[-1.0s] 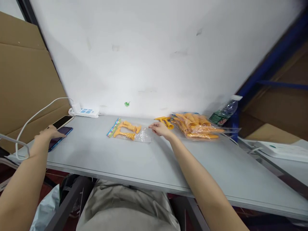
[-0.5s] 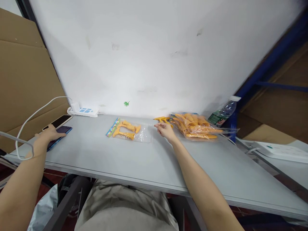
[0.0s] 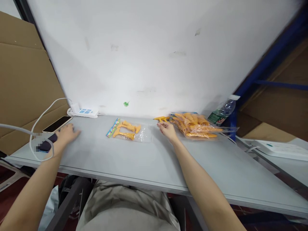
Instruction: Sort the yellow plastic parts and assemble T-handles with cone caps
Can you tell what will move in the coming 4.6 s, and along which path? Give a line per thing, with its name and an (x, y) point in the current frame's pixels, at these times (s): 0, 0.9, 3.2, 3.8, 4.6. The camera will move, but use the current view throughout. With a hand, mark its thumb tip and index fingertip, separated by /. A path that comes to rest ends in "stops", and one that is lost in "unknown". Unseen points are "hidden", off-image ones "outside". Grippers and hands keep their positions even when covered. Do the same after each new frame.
yellow plastic horn-shaped part: (167, 123) (163, 123) (134, 130) hidden hidden
left hand: (79, 130)/(72, 126) (128, 127)/(129, 124) (122, 123)/(124, 121) (116, 121)/(120, 123) (121, 126)/(124, 123)
right hand: (156, 123)/(158, 126) (163, 127)/(163, 122) (140, 133)/(138, 134) (142, 132)/(140, 133) (165, 127)/(164, 121)

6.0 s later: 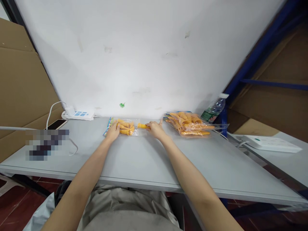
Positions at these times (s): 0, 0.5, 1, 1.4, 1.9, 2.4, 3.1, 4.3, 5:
clear bag of yellow parts with colorful header: (123, 128) (128, 130) (129, 131) (129, 131) (129, 131) (125, 129) (130, 133) (129, 141) (128, 143)
yellow plastic horn-shaped part: (144, 126) (137, 128) hidden hidden hidden hidden hidden hidden hidden
right hand: (148, 129)/(144, 129) (141, 131)/(139, 131) (140, 129)/(137, 128) (141, 131)/(140, 129) (140, 133)/(141, 129) (137, 127)/(138, 132) (148, 124)/(150, 123) (141, 127)/(143, 129) (139, 127)/(141, 128)

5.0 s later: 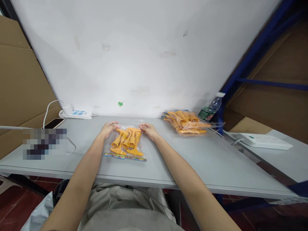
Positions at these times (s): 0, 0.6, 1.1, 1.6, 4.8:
clear bag of yellow parts with colorful header: (127, 141) (126, 142) (126, 142) (126, 145) (185, 115)
right hand: (138, 126)/(140, 126) (141, 130)/(140, 131) (135, 131)/(141, 130) (131, 133)/(130, 133) (155, 122)/(154, 112)

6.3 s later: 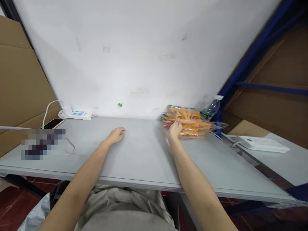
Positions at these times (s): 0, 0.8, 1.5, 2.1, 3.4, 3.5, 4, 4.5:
clear bag of yellow parts with colorful header: (189, 124) (186, 124) (131, 127) (134, 125) (134, 111) (135, 109) (135, 104) (136, 97)
bunch of yellow plastic horn-shaped parts: hidden hidden (130, 127) (135, 124) (134, 116) (135, 116) (135, 120) (135, 120)
left hand: (123, 133)/(126, 131) (123, 133)/(126, 131) (117, 130)/(113, 120) (127, 131)/(132, 132) (128, 106)/(125, 106) (128, 104)/(125, 104) (128, 99)/(123, 100) (114, 91)/(118, 95)
right hand: (180, 116)/(170, 119) (168, 117)/(162, 120) (143, 124)/(141, 131) (134, 137)/(131, 126) (142, 106)/(144, 108) (144, 103)/(144, 105) (143, 95)/(143, 98) (151, 93)/(145, 89)

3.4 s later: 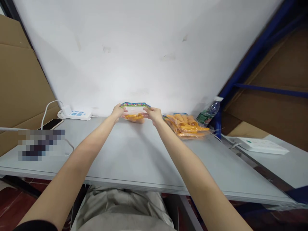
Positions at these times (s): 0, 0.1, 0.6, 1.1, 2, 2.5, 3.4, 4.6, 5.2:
clear bag of yellow parts with colorful header: (134, 112) (135, 110) (135, 105) (137, 98) (130, 127) (128, 128) (130, 133) (77, 113) (75, 117)
left hand: (128, 107)/(125, 106) (128, 104)/(125, 105) (128, 99)/(123, 100) (114, 92)/(118, 95) (123, 125)/(121, 127) (119, 118)/(118, 123) (116, 118)/(118, 122) (80, 124)/(85, 118) (86, 125)/(80, 123)
right hand: (142, 107)/(144, 109) (144, 104)/(144, 106) (143, 96)/(143, 98) (151, 94)/(146, 89) (143, 118)/(146, 121) (140, 120)/(141, 125) (144, 119)/(142, 121) (141, 120)/(140, 120) (138, 122)/(138, 122)

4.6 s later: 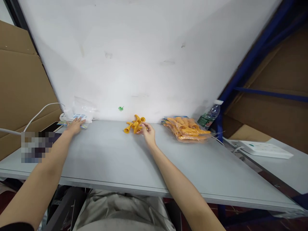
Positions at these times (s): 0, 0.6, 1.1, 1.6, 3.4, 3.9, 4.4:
clear bag of yellow parts with colorful header: (79, 116) (77, 120) (77, 119) (77, 121) (80, 123) stops
clear bag of yellow parts with colorful header: (189, 135) (189, 135) (189, 135) (190, 134) (166, 118) (136, 124) (120, 127)
bunch of yellow plastic horn-shaped parts: (135, 125) (135, 125) (136, 126) (136, 126) hidden hidden (147, 125)
left hand: (81, 127)/(87, 121) (88, 128)/(81, 126) (90, 126)/(84, 123) (90, 125)/(83, 119) unknown
right hand: (142, 123)/(141, 123) (139, 125)/(139, 125) (150, 121)/(148, 123) (183, 127)/(173, 125) (163, 118)/(154, 120) (147, 120)/(142, 130) (131, 130)/(130, 125)

